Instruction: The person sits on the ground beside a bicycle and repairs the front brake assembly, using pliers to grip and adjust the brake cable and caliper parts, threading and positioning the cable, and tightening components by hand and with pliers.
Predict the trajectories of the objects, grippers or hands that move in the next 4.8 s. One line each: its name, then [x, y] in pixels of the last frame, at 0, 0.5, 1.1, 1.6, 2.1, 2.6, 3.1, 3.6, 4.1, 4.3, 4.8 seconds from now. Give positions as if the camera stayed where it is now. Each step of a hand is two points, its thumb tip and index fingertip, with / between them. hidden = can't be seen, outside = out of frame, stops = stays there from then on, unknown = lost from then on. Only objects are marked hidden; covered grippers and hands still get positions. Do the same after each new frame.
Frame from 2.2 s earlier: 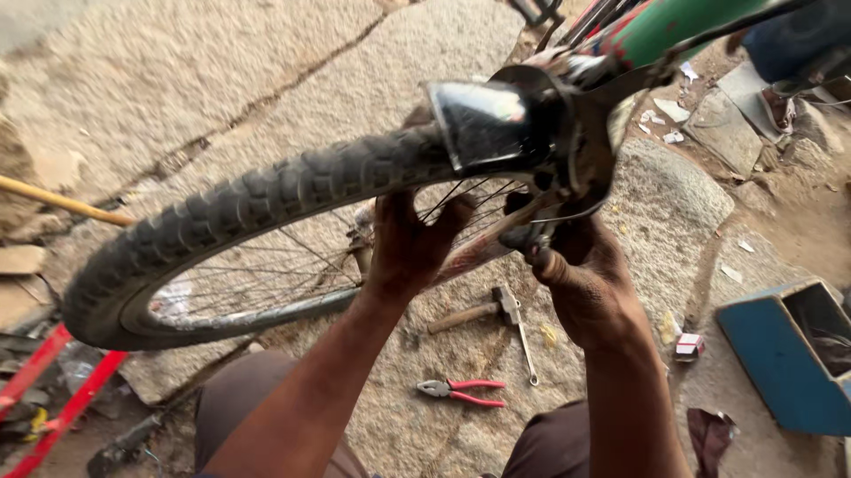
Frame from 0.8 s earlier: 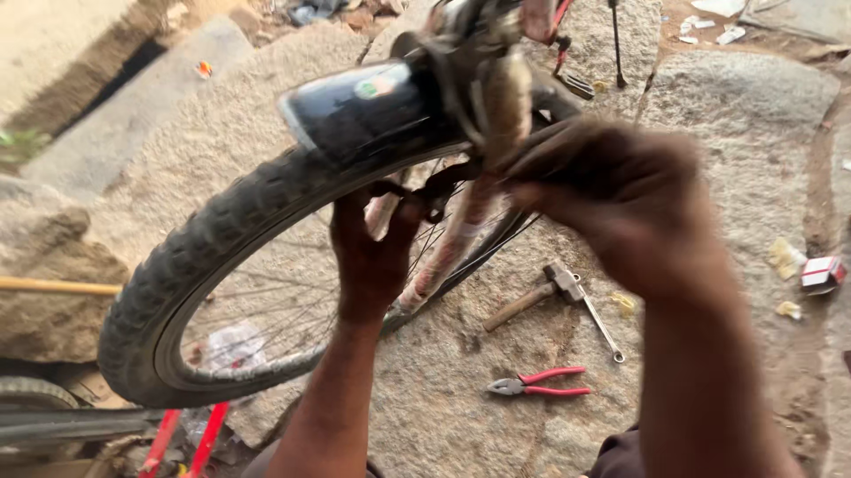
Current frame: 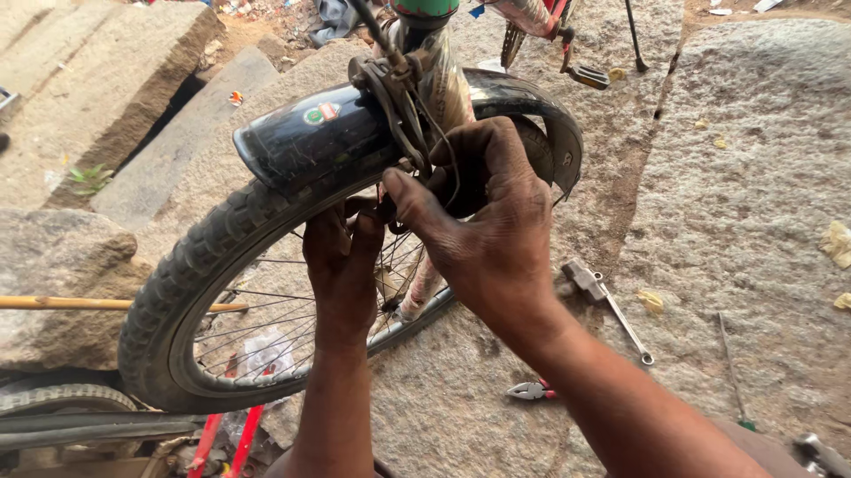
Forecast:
thin brake cable: [447, 149] [438, 156] [470, 128] [467, 105] [470, 101] [468, 97] [463, 93] [463, 99] [479, 83] [493, 75] [457, 107]
left hand: [374, 218]/[354, 175] [369, 214]/[358, 192] [367, 217]/[349, 229] [368, 240]/[317, 200] [400, 188]/[386, 165] [406, 179]/[393, 158] stops
right hand: [399, 183]/[441, 164] [398, 177]/[447, 168] [475, 199]/[480, 181] [449, 171]/[473, 143] [450, 167]/[472, 142] [447, 162]/[472, 139] [440, 160]/[466, 145] [439, 161]/[470, 154] [470, 142]/[477, 132] [510, 127]/[498, 113] [469, 169]/[466, 145]

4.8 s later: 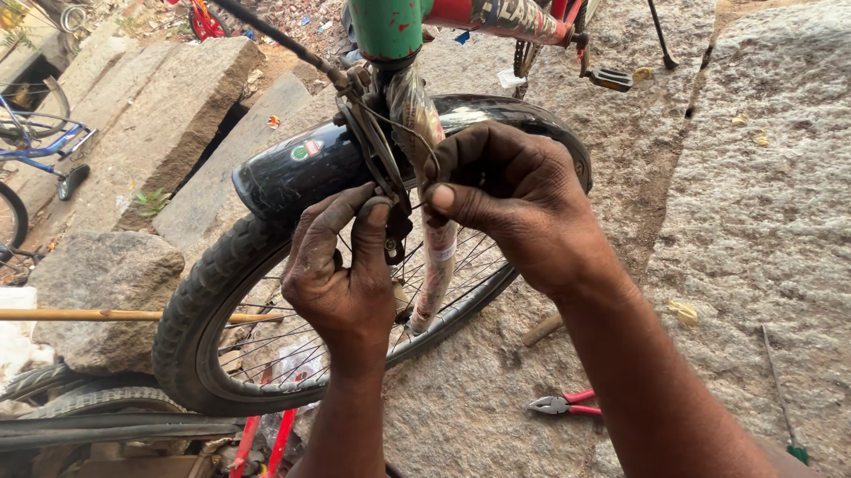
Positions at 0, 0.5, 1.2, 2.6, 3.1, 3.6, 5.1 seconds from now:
thin brake cable: [423, 138] [431, 122] [425, 123] stops
right hand: [436, 195]/[436, 172] [441, 178]/[442, 147] [427, 182]/[435, 155] [407, 184]/[427, 166] [420, 180]/[436, 165] stops

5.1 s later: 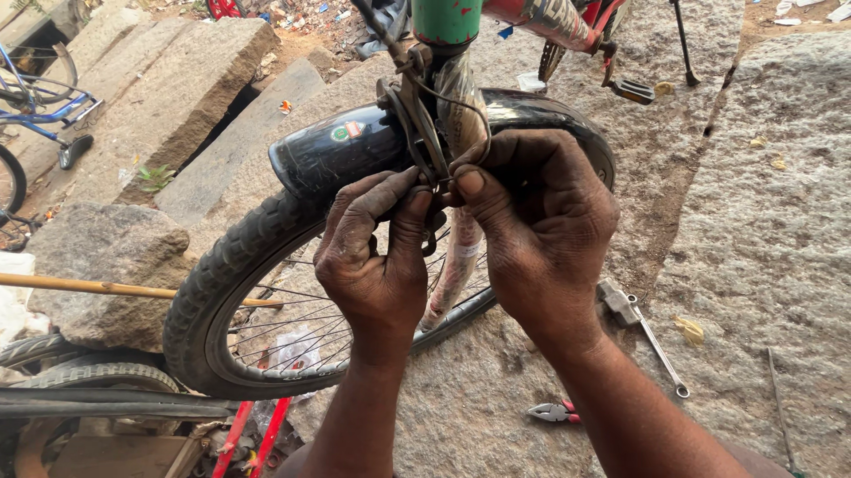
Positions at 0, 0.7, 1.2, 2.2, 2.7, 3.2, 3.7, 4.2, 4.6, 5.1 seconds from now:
green and red bicycle: [368, 157] [368, 156] [368, 157] [363, 164] [356, 167] [355, 169] [368, 163] [384, 152] [392, 148] [401, 149]
thin brake cable: [476, 114] [475, 114] [474, 111] [468, 103] [465, 100] [484, 107] [477, 115] [479, 115] [453, 126] [508, 103]
left hand: [426, 195]/[410, 177] [427, 192]/[413, 174] [417, 194]/[406, 172] [423, 184]/[440, 172] [435, 195]/[426, 168] [424, 191]/[424, 170] [436, 242]/[374, 208] [428, 245]/[363, 196] [446, 243]/[397, 160] [441, 230]/[409, 184]
right hand: [467, 174]/[486, 159] [461, 177]/[484, 167] [457, 180]/[481, 162] [460, 168]/[481, 160] [465, 169]/[482, 154] [477, 167]/[492, 158] [475, 171]/[486, 155] [478, 172]/[490, 155] [471, 167]/[488, 158] [507, 145]/[520, 139]

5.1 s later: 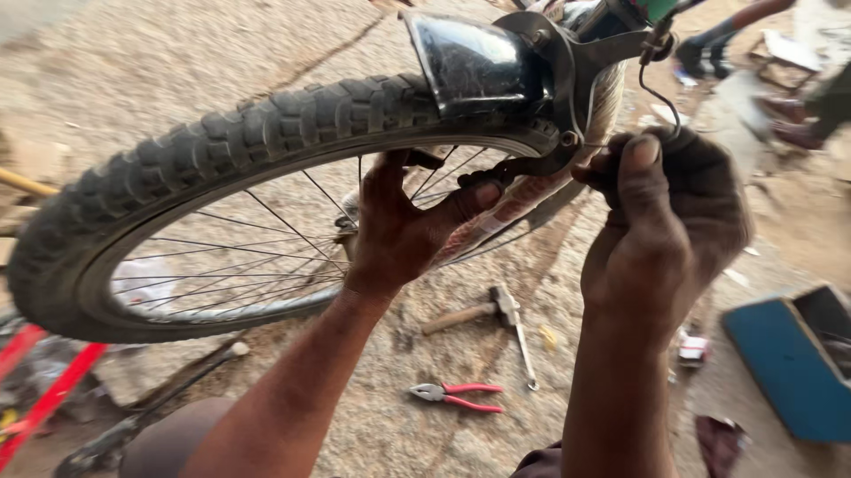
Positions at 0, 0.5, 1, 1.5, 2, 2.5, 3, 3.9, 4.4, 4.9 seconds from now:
green and red bicycle: [479, 96] [512, 98] [481, 101] [491, 103] [496, 96] [495, 98] [501, 98] [508, 93] stops
thin brake cable: [665, 104] [649, 75] [620, 94] [622, 98] [623, 102] [609, 136] [616, 128] [609, 147] [592, 142] [598, 126]
left hand: [495, 197]/[456, 136] [500, 185]/[468, 133] [489, 192]/[453, 141] [497, 193]/[460, 145] [498, 185]/[463, 121] [498, 184]/[453, 114] [506, 198]/[464, 122] [488, 161]/[458, 121] [484, 155]/[457, 116] [485, 160]/[460, 122]
right hand: [645, 142]/[647, 141] [641, 134]/[637, 130] [627, 138]/[604, 137] [615, 124]/[606, 137] [547, 138]/[555, 182] [560, 202]/[557, 245] [552, 206]/[544, 210] [550, 221]/[543, 223] [654, 161]/[709, 96] [762, 3]/[739, 38]

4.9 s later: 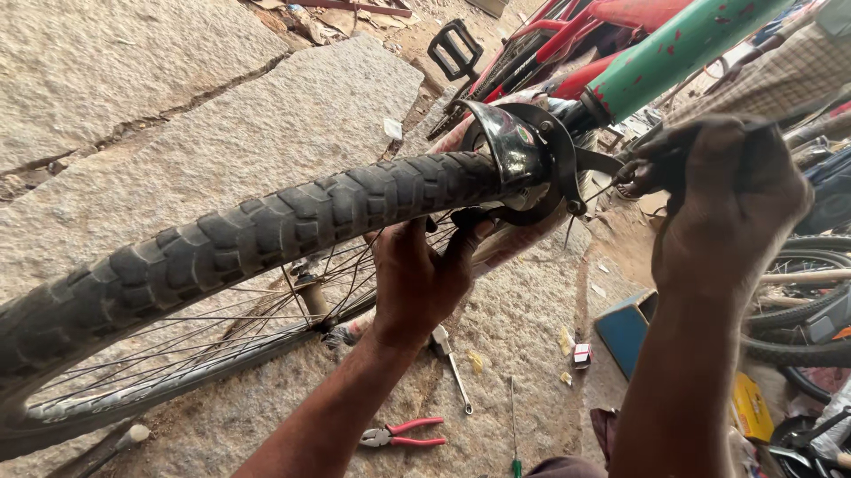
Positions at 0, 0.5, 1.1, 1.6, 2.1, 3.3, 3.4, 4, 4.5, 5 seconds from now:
green and red bicycle: [505, 162] [504, 164] [504, 165] [515, 165] [520, 161] [265, 269] [267, 269] [292, 272] [324, 273] [304, 251]
thin brake cable: [588, 199] [594, 200] [595, 187] [604, 189] [552, 250] hidden hidden hidden hidden hidden
left hand: [486, 219]/[464, 186] [487, 222]/[464, 189] [484, 222]/[463, 193] [487, 221]/[469, 189] [489, 219]/[468, 188] [484, 228]/[463, 234] unknown
right hand: [710, 137]/[680, 148] [555, 236]/[527, 248] [561, 223]/[583, 197] [551, 202]/[595, 205] [554, 201]/[575, 197] unknown

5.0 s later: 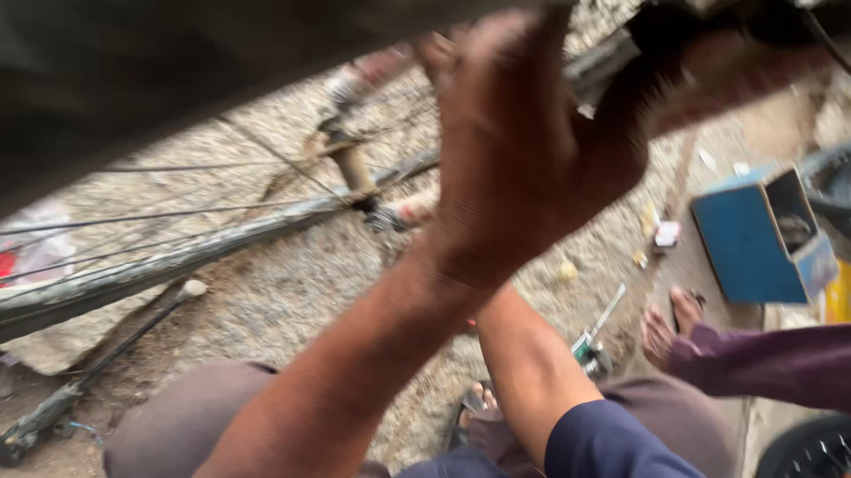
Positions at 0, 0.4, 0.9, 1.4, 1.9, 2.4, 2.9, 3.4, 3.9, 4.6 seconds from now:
red-handled pliers: [471, 324] [521, 322] [583, 320] [645, 318] outside [843, 161] [849, 163] [830, 187] outside hidden
green and red bicycle: [319, 93] [376, 83] [554, 29] outside outside outside outside outside outside outside
thin brake cable: hidden hidden hidden outside [820, 30] [790, 49] [803, 49] [809, 29] outside outside
wooden-handled hammer: hidden [564, 291] [589, 348] [589, 348] [589, 348] [589, 348] [589, 348] [589, 348] hidden hidden
left hand: [670, 63]/outside [675, 79]/outside [694, 60]/outside [614, 73]/outside [589, 78]/[559, 16] [625, 116]/[592, 6] [584, 86]/[562, 15] [604, 41]/outside [676, 71]/outside [633, 73]/outside
right hand: [441, 222]/[448, 215] [518, 293]/[527, 294] [440, 300]/[447, 297] [537, 285]/[525, 269] [594, 211]/[576, 218] [561, 175]/[545, 191] [559, 185]/[549, 216] [556, 188]/[554, 226] [607, 237]/[574, 245] [824, 267]/[724, 235]

